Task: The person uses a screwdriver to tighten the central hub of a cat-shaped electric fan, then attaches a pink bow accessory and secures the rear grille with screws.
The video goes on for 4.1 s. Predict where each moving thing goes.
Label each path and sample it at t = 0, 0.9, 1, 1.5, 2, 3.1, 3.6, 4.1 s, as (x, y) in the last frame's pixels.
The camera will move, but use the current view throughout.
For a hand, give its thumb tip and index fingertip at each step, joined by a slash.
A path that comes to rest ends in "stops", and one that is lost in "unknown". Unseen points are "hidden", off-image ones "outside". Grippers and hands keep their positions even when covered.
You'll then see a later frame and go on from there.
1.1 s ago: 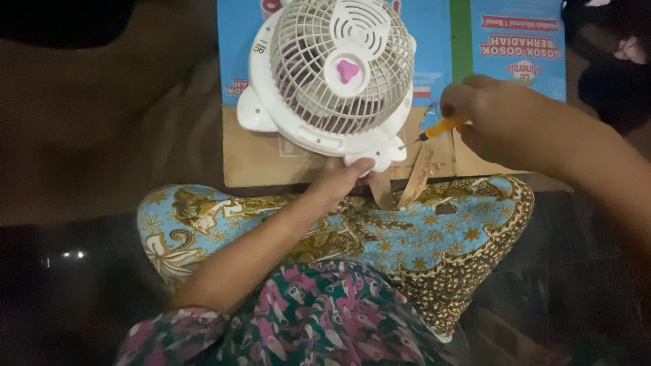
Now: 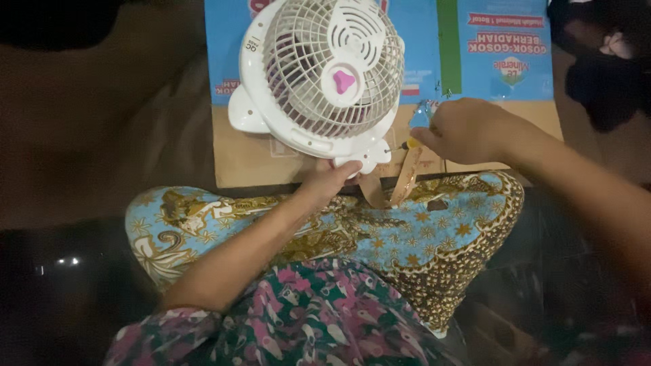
yellow-handled screwdriver: (415, 142) (415, 149) (422, 142) (419, 140) (427, 134) (396, 150) (389, 150) (389, 149)
left hand: (358, 164)/(360, 151) (358, 164)/(359, 150) (359, 164)/(359, 149) (358, 164)/(360, 148) (354, 160)/(359, 149) (356, 164)/(349, 149) stops
right hand: (414, 133)/(448, 143) (412, 147)/(422, 118) (436, 151)/(435, 115) (421, 130)/(440, 134) (442, 138)/(440, 123) (422, 160)/(405, 143) (415, 160)/(379, 141) (388, 147)/(410, 147)

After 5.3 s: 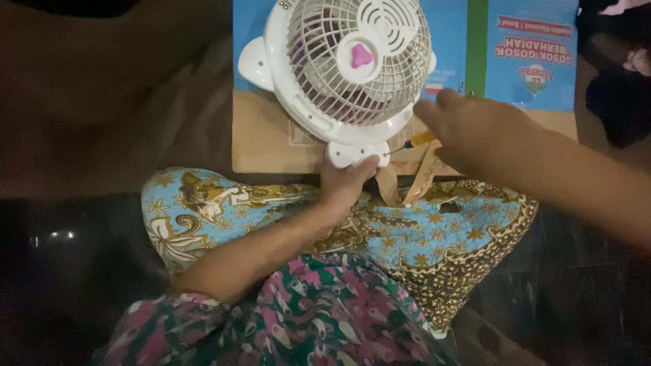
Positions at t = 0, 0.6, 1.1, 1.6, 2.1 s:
yellow-handled screwdriver: (419, 139) (410, 146) (410, 151) (421, 145) (415, 152)
right hand: (441, 148)/(426, 115) (407, 134)/(436, 142) (437, 156)/(435, 146) (415, 147)/(434, 128) (417, 154)/(452, 161)

